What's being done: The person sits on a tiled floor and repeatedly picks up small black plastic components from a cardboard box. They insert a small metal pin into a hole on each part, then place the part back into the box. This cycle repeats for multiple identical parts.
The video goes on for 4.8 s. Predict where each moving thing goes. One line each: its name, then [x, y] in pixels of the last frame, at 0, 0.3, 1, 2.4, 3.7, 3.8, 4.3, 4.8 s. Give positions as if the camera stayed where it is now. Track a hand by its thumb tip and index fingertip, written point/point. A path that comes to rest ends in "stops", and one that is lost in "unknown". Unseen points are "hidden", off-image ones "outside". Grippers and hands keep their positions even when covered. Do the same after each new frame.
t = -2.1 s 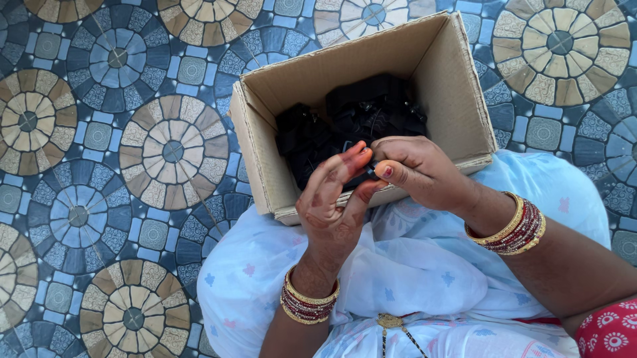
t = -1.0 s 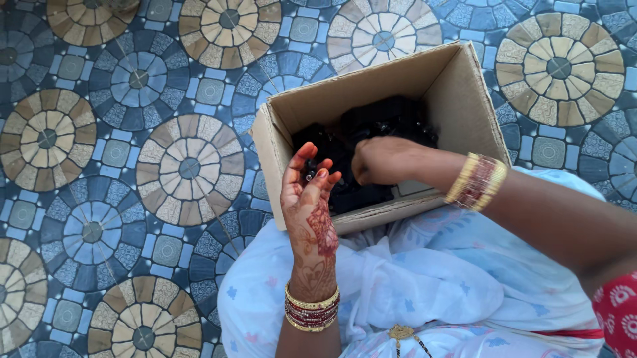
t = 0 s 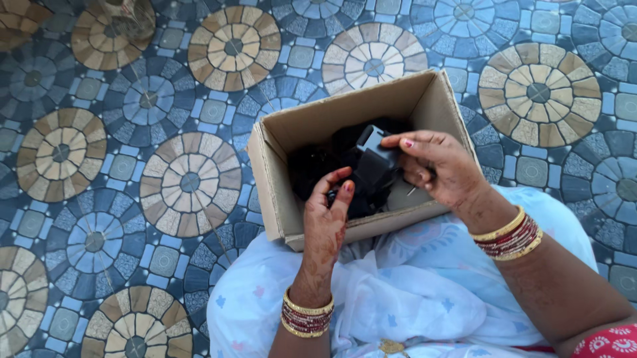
black strap mount with plastic plate: [375, 159] [363, 154] [355, 154] [371, 176] [371, 186] [372, 184] [366, 188] [371, 193]
small black plastic connector: [332, 195] [309, 189] hidden [343, 185] [349, 181] [348, 183] [350, 182] [359, 186]
left hand: [351, 185]/[351, 173] [330, 188]/[304, 159] [351, 190]/[356, 194] [357, 192]/[345, 162] [343, 185]/[349, 166] [338, 185]/[346, 166] [343, 186]/[345, 169] [353, 192]/[354, 168]
right hand: [407, 142]/[388, 145] [415, 145]/[390, 146] [421, 180]/[392, 156] [384, 170]/[372, 165] [377, 191]/[363, 160] [380, 185]/[365, 154] [376, 193]/[357, 164] [388, 191]/[360, 167]

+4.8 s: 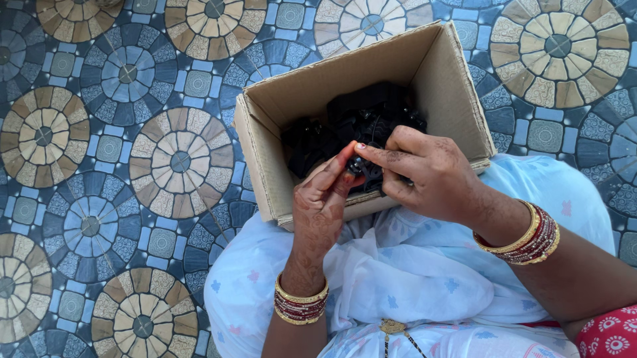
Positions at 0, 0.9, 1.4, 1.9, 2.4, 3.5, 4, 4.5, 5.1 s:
small black plastic connector: [357, 166] [362, 183] [358, 170] [354, 165] [356, 167] [353, 157] [350, 159] [353, 155] [355, 162]
left hand: [351, 172]/[352, 146] [357, 200]/[358, 162] [355, 179]/[363, 151] [353, 177]/[354, 150] [357, 181]/[353, 153] [345, 169]/[341, 150] [346, 171]/[333, 153] [339, 170]/[333, 150] [345, 174]/[338, 159]
right hand: [389, 170]/[356, 146] [398, 181]/[378, 165] [390, 167]/[375, 153] [370, 186]/[366, 142] [372, 182]/[369, 134] [368, 180]/[365, 147] [366, 180]/[367, 147] [369, 181]/[369, 147] [375, 180]/[368, 151]

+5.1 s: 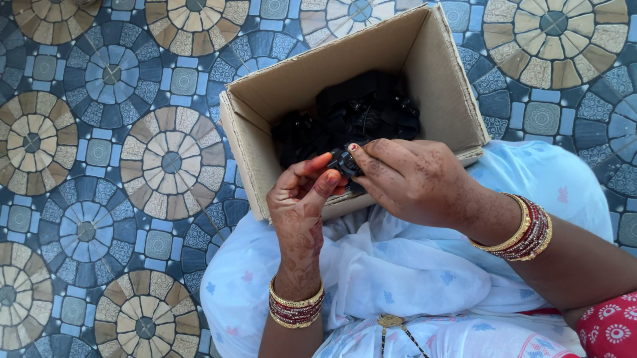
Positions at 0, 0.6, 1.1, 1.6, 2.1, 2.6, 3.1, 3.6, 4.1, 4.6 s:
black strap mount with plastic plate: [352, 167] [361, 177] [370, 177] [367, 173] [398, 127] [415, 108] [415, 116] [419, 121] [398, 156] [388, 161]
black strap mount with knob: [295, 131] [295, 131] [295, 131] [295, 131] [295, 131] [295, 131] [327, 137] [356, 141] [353, 156] [344, 161]
small black plastic connector: [342, 161] [336, 157] [351, 157] [349, 159] [403, 90] [419, 65] [416, 66] [412, 86] [371, 151] [371, 156]
left hand: [333, 174]/[326, 158] [346, 174]/[335, 160] [335, 169]/[331, 161] [337, 166]/[338, 148] [306, 160]/[306, 148] [329, 152]/[320, 128] [312, 125]/[311, 124] [356, 142]/[338, 127] [380, 165]/[359, 146] [375, 177]/[360, 153]
right hand: [363, 180]/[353, 151] [364, 185]/[361, 157] [364, 184]/[360, 168] [357, 185]/[357, 152] [393, 120]/[398, 89] [410, 93]/[410, 66] [420, 86]/[403, 75] [410, 106]/[397, 89] [385, 158]/[374, 136] [383, 157]/[367, 131]

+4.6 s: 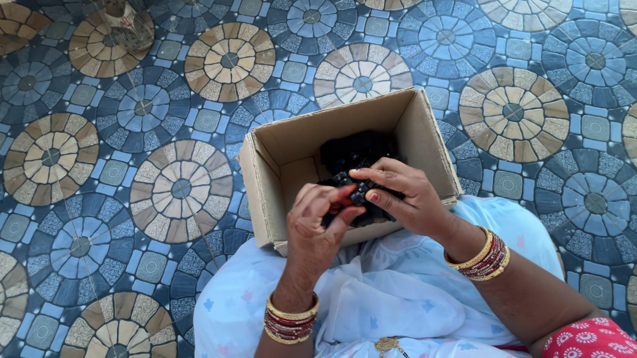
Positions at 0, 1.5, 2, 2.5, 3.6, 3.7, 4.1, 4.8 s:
black strap mount with plastic plate: [372, 199] [371, 203] [362, 208] [361, 211] [353, 211] [355, 211] [359, 210] [354, 213]
small black plastic connector: [359, 193] [358, 189] [351, 197] [347, 198] [346, 195] [349, 193] [350, 194] [342, 196]
left hand: [362, 210]/[351, 189] [356, 202]/[348, 189] [333, 189]/[340, 194] [338, 210]/[335, 188] [333, 196]/[338, 192] [341, 203]/[341, 184] [347, 203]/[348, 187] [325, 189]/[331, 184]
right hand: [369, 195]/[358, 173] [368, 199]/[358, 177] [361, 211]/[352, 186] [359, 208]/[353, 184] [354, 212]/[357, 194] [359, 206]/[361, 194] [374, 184]/[369, 188] [387, 172]/[384, 160]

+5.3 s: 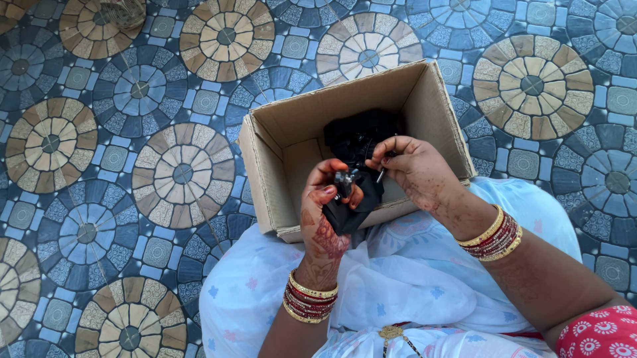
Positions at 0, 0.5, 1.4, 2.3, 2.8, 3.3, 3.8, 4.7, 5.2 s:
black strap mount with plastic plate: [356, 199] [355, 201] [354, 200] [357, 185] [349, 182] [349, 186] [350, 185] [352, 174] [346, 174]
left hand: [330, 187]/[341, 167] [332, 178]/[349, 180] [333, 177]/[341, 188] [344, 175]/[324, 162] [358, 202]/[341, 207] [361, 214]/[346, 213] [350, 221]/[354, 223] [363, 198]/[342, 200] [367, 206]/[352, 201]
right hand: [384, 163]/[378, 156] [393, 156]/[376, 155] [355, 208]/[354, 166] [380, 180]/[357, 172] [375, 192]/[355, 187] [383, 201]/[363, 193] [387, 187]/[393, 184] [389, 180]/[394, 173] [368, 182]/[354, 163]

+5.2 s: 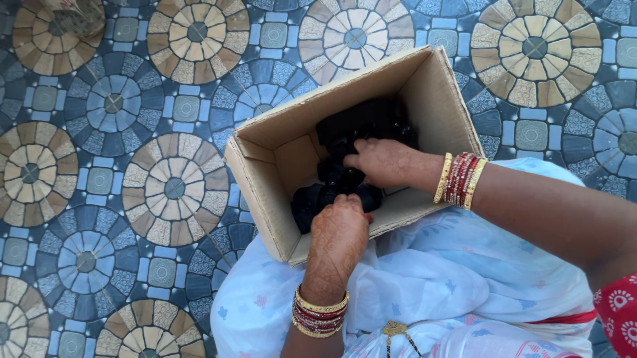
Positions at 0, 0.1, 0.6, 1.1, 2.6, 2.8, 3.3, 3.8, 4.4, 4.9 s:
cardboard box: [351, 152] [351, 152] [351, 152] [351, 152] [351, 152] [351, 152] [351, 152] [346, 147] [346, 120] [342, 118]
black strap mount with plastic plate: [344, 181] [342, 180] [352, 175] [359, 201] [357, 208] [355, 205] [336, 199] [337, 203] [333, 194] [330, 191]
metal screw with black knob: hidden hidden hidden [389, 172] [365, 186] [384, 255] hidden hidden hidden hidden
left hand: [370, 216]/[354, 210] [372, 215]/[356, 209] [370, 189]/[344, 154] [371, 221]/[355, 190] [369, 224]/[352, 185] [366, 211]/[347, 187] [345, 202]/[319, 171] [345, 208]/[319, 175] [343, 203]/[315, 178] [340, 200]/[312, 175]
right hand: [368, 185]/[352, 165] [367, 182]/[353, 166] [373, 153]/[374, 146] [383, 177]/[371, 169] [370, 194]/[367, 187] [369, 185]/[373, 179] [383, 256]/[376, 248] [345, 230]/[340, 215] [336, 215]/[333, 206] [344, 202]/[338, 187]

